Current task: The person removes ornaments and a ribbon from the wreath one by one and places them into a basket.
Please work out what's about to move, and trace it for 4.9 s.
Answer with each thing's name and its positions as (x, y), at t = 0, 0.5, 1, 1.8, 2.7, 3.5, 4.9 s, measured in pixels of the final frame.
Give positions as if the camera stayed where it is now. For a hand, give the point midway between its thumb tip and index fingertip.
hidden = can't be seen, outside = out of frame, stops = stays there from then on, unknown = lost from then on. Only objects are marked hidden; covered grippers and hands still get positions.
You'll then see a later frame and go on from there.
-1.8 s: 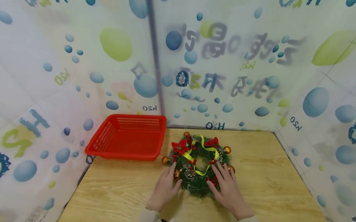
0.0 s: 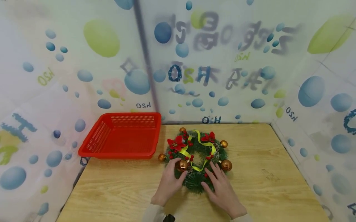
shiny copper ball ornament: (182, 165) (180, 162) (173, 157) (152, 143) (128, 132) (130, 139) (130, 139)
left hand: (181, 165) (178, 161) (172, 157) (151, 144) (127, 132) (117, 131) (147, 142)

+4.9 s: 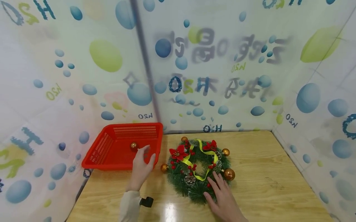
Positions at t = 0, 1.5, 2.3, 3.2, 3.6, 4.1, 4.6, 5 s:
small orange-gold ball ornament: (165, 168) (165, 168) (165, 168) (165, 168) (165, 166) (165, 169) (167, 177) (170, 182)
small orange-gold ball ornament: (184, 140) (184, 140) (184, 140) (184, 140) (184, 138) (182, 139) (176, 142) (173, 145)
left hand: (149, 151) (182, 172) (185, 176) (178, 167) (180, 171) (181, 174) (186, 180) (191, 182)
right hand: (203, 185) (203, 185) (201, 185) (191, 193) (193, 193) (194, 191) (203, 185) (206, 179)

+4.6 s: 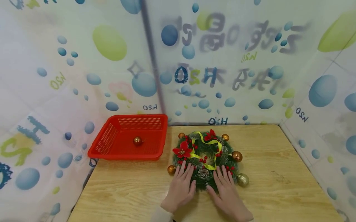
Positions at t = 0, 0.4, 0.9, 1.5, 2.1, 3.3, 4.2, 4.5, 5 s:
small orange-gold ball ornament: (172, 170) (175, 175) (178, 177) (178, 177) (177, 177) (179, 174) (178, 168) (178, 170) (180, 167)
left hand: (191, 173) (196, 175) (200, 175) (177, 169) (175, 175) (178, 173) (177, 168) (178, 170) (179, 167)
right hand: (208, 179) (211, 173) (214, 169) (211, 171) (203, 175) stops

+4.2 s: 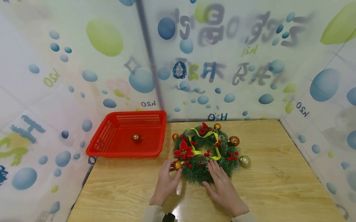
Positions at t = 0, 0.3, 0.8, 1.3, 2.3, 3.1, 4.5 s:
small orange-gold ball ornament: (177, 165) (178, 167) (179, 164) (177, 155) (155, 139) (133, 133) hidden
left hand: (177, 165) (177, 167) (179, 164) (176, 155) (154, 139) (132, 133) (150, 139)

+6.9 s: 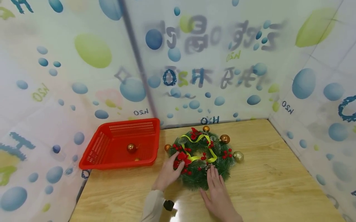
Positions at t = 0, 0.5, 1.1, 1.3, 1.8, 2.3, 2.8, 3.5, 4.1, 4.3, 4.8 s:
small orange-gold ball ornament: (168, 148) (168, 158) (171, 170) (172, 173) (172, 175) (172, 175) (173, 175) (173, 172) (169, 167) (165, 162) (159, 152)
left hand: (179, 157) (185, 165) (192, 174) (194, 175) (195, 177) (173, 172) (171, 175) (172, 172) (168, 167) (164, 163) (158, 153)
right hand: (201, 180) (211, 172) (219, 165) (219, 162) (219, 161) (207, 172) (203, 175) unknown

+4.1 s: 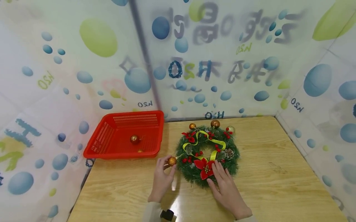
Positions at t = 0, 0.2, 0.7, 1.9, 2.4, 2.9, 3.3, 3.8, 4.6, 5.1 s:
small orange-gold ball ornament: (172, 161) (168, 157) (163, 146) (137, 134) (129, 133) (150, 149) stops
left hand: (171, 161) (167, 157) (162, 146) (136, 135) (128, 133) (126, 135) (136, 133) (153, 136) (176, 145) (181, 145)
right hand: (207, 171) (207, 171) (207, 171) (206, 171) (207, 171) (206, 172) (207, 172) (207, 174) (205, 179) (200, 186)

